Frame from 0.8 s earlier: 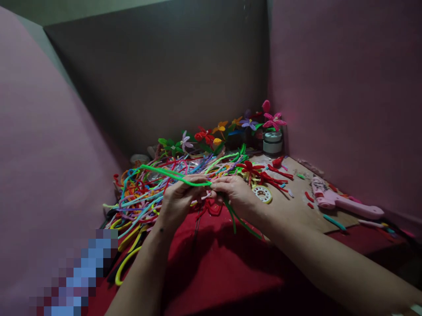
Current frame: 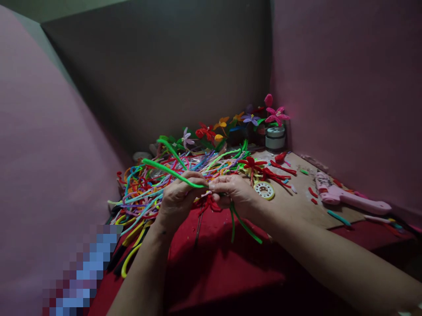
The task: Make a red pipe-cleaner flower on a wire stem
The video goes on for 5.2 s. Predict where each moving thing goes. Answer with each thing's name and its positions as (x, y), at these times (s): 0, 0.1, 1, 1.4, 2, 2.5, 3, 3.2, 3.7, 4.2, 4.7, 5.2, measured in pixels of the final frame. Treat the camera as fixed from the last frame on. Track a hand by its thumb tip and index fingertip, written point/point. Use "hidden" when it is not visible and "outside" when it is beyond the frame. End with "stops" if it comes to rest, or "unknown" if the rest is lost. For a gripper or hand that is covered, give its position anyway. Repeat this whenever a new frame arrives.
green pipe cleaner bunch: (206, 186) (206, 187) (209, 185) (209, 180) (216, 183) (218, 197) (215, 192) (221, 189) (219, 192) (217, 196) (216, 190) (216, 191)
left hand: (204, 191)/(210, 189) (204, 189)/(209, 190) (205, 187)/(207, 194) (212, 184)/(207, 193) (204, 190)/(204, 182) (222, 198)/(213, 208) (218, 186)/(209, 196) (218, 190)/(217, 193) (218, 189)/(213, 197) (215, 191)/(211, 197) (218, 189)/(212, 197) (217, 186)/(212, 189)
right hand: (210, 188)/(212, 190) (211, 188)/(213, 190) (212, 191)/(214, 191) (215, 190)/(214, 195) (220, 185)/(225, 187) (223, 205)/(228, 204) (218, 196)/(219, 200) (223, 194)/(226, 200) (222, 203)/(221, 213) (227, 210)/(225, 221) (225, 200)/(213, 204) (231, 226)/(238, 241)

